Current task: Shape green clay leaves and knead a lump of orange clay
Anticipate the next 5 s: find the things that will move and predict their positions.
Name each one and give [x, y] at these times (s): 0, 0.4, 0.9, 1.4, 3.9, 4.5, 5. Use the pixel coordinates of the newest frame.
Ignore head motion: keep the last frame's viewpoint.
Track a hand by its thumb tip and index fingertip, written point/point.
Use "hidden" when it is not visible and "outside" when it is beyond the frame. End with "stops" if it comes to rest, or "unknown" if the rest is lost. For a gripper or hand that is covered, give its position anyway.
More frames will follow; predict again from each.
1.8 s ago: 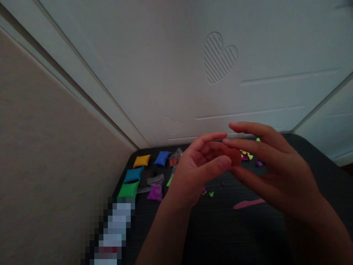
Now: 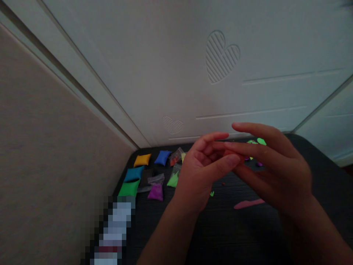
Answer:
orange clay lump: [234, 158] [243, 161] [245, 165] [243, 169] [217, 153] [239, 161] [240, 153]
left hand: [238, 160]/[228, 136] [233, 155]/[237, 139] [236, 163]/[242, 141] [238, 166]/[248, 143] [201, 143]/[217, 131] [226, 147]/[234, 139] [226, 148]/[237, 141]
right hand: [234, 160]/[225, 146] [235, 167]/[231, 146] [236, 174]/[235, 153] [234, 178]/[233, 159] unknown

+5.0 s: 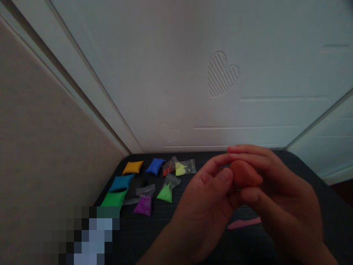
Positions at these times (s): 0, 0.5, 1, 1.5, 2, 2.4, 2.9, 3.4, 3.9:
orange clay lump: [244, 174] [240, 173] [242, 182] [238, 197] [246, 207] [247, 211] [251, 205] [238, 183] [237, 184]
left hand: [230, 168]/[241, 161] [233, 174]/[240, 161] [231, 180]/[246, 168] [227, 185]/[245, 165] [227, 197]/[257, 167] [235, 205]/[260, 171] [241, 199]/[251, 165] [243, 199]/[228, 153] [244, 199]/[230, 153]
right hand: [239, 191]/[234, 162] [247, 188]/[239, 152] [240, 197]/[232, 162] [232, 203]/[227, 181] [234, 210]/[225, 188] [233, 219]/[225, 188] [238, 210]/[230, 184] [238, 188]/[230, 170] [237, 190]/[228, 174]

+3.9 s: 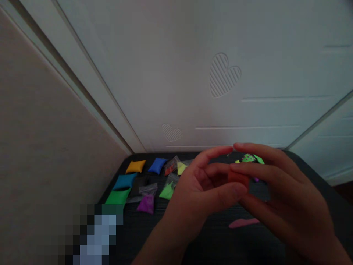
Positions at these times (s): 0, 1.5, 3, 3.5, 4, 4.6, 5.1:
orange clay lump: [239, 180] [236, 180] [254, 192] [245, 186] [246, 182] [236, 179] [237, 175]
left hand: [245, 194]/[231, 151] [247, 198]/[231, 151] [243, 186]/[238, 145] [234, 175]/[233, 143] [235, 175]/[231, 145] [234, 169]/[226, 143] [230, 173]/[229, 146]
right hand: [239, 186]/[230, 170] [237, 190]/[229, 173] [239, 204]/[238, 172] [237, 196]/[235, 171] [237, 196]/[235, 164] [237, 187]/[233, 165] [237, 190]/[236, 161]

